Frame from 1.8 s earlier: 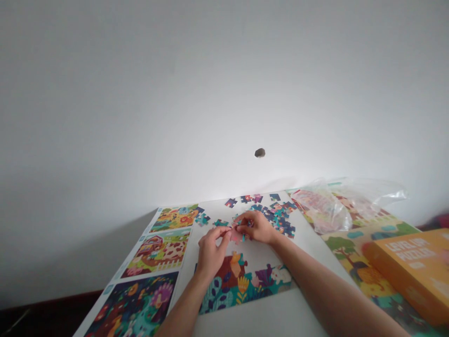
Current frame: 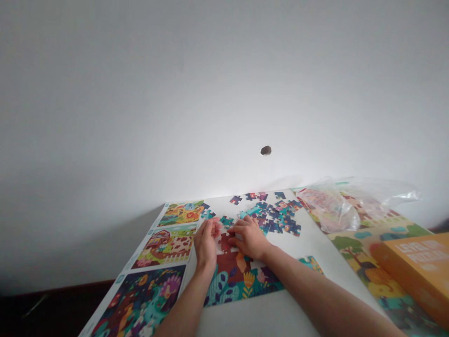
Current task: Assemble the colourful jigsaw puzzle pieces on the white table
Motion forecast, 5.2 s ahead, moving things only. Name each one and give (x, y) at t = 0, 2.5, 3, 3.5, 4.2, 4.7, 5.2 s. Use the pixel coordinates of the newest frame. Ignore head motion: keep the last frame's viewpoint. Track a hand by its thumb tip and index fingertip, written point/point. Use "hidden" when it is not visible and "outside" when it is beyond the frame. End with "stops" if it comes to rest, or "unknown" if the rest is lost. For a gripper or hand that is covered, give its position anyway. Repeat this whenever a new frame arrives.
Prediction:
right hand: (229, 242)/(228, 235) (231, 246)/(223, 245) (226, 249)/(229, 248) (250, 230)/(253, 220) unknown

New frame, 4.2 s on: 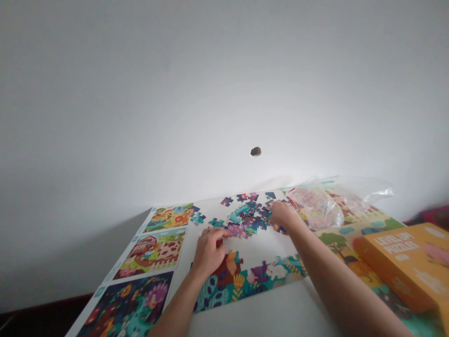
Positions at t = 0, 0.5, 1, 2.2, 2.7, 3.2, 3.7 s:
dark blue puzzle piece: hidden (268, 205) (268, 205) (240, 225) (243, 248) (245, 243) hidden
left hand: (219, 245)/(231, 237) (227, 244)/(237, 240) (225, 242)/(234, 234) (230, 235)/(233, 227) (235, 242)/(239, 242) (235, 243)/(239, 239) (235, 243)/(239, 234)

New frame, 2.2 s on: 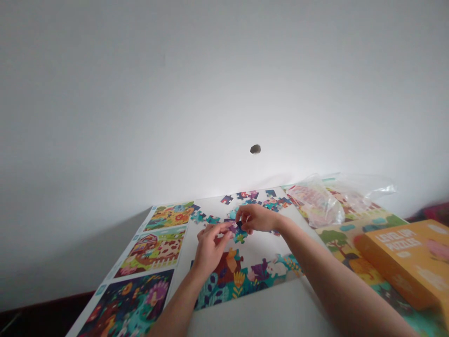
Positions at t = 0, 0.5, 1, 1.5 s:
dark blue puzzle piece: (240, 224) (243, 246) (245, 242) hidden
left hand: (230, 234)/(232, 226) (235, 240)/(239, 241) (235, 241)/(239, 237) (235, 242)/(238, 232)
right hand: (245, 229)/(238, 225) (252, 248)/(248, 244) (251, 241)/(247, 239) (260, 220)/(258, 211)

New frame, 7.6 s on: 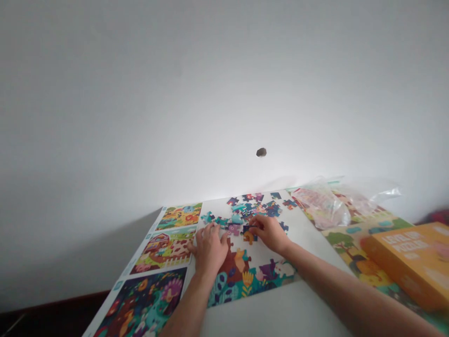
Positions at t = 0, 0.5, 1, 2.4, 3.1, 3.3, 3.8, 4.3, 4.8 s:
orange and navy puzzle piece: (248, 235) (246, 230) (244, 236) (214, 232) hidden hidden hidden (215, 227) (215, 227)
left hand: (222, 234)/(220, 227) (219, 236)/(226, 232) (215, 245)/(228, 233) (209, 230)/(209, 223) (233, 238)/(234, 228) (227, 236)/(231, 226) (217, 235)/(226, 226) (247, 255)/(255, 246) (252, 260)/(259, 253)
right hand: (250, 228)/(249, 225) (253, 226)/(248, 223) (252, 229)/(246, 226) (248, 242)/(250, 247) (247, 237)/(244, 221) (248, 233)/(247, 217) (250, 227)/(249, 224) (256, 224)/(255, 224) (257, 225)/(251, 219)

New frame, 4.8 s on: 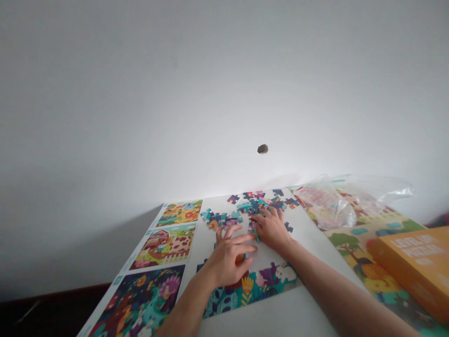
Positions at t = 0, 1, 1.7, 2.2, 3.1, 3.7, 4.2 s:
dark maroon puzzle piece: hidden (251, 219) (260, 214) (211, 225) (214, 231) (215, 231) (218, 236)
left hand: (250, 259)/(258, 253) (250, 260)/(257, 254) (251, 257)/(255, 241) (219, 221)/(216, 217) (214, 230)/(216, 224) stops
right hand: (257, 223)/(251, 218) (260, 230)/(249, 219) (260, 213)/(258, 210) (252, 229)/(245, 217) (243, 255)/(235, 250) stops

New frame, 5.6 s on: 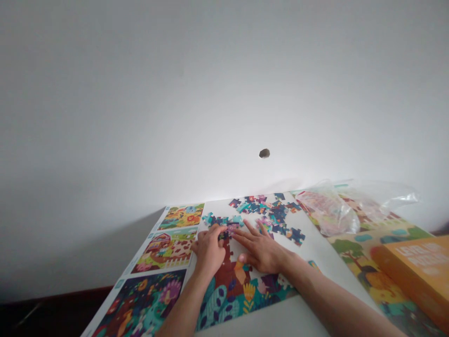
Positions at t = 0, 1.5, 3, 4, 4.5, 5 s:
purple-pink puzzle piece: (234, 228) (247, 235) hidden hidden hidden hidden
teal and white puzzle piece: (237, 220) (237, 220) (247, 235) (264, 253) (271, 259) (274, 263)
right hand: (241, 260)/(233, 236) (251, 238)/(251, 237) (252, 244)/(245, 226) (266, 245)/(257, 246) (270, 250)/(264, 253) (271, 254)/(267, 252)

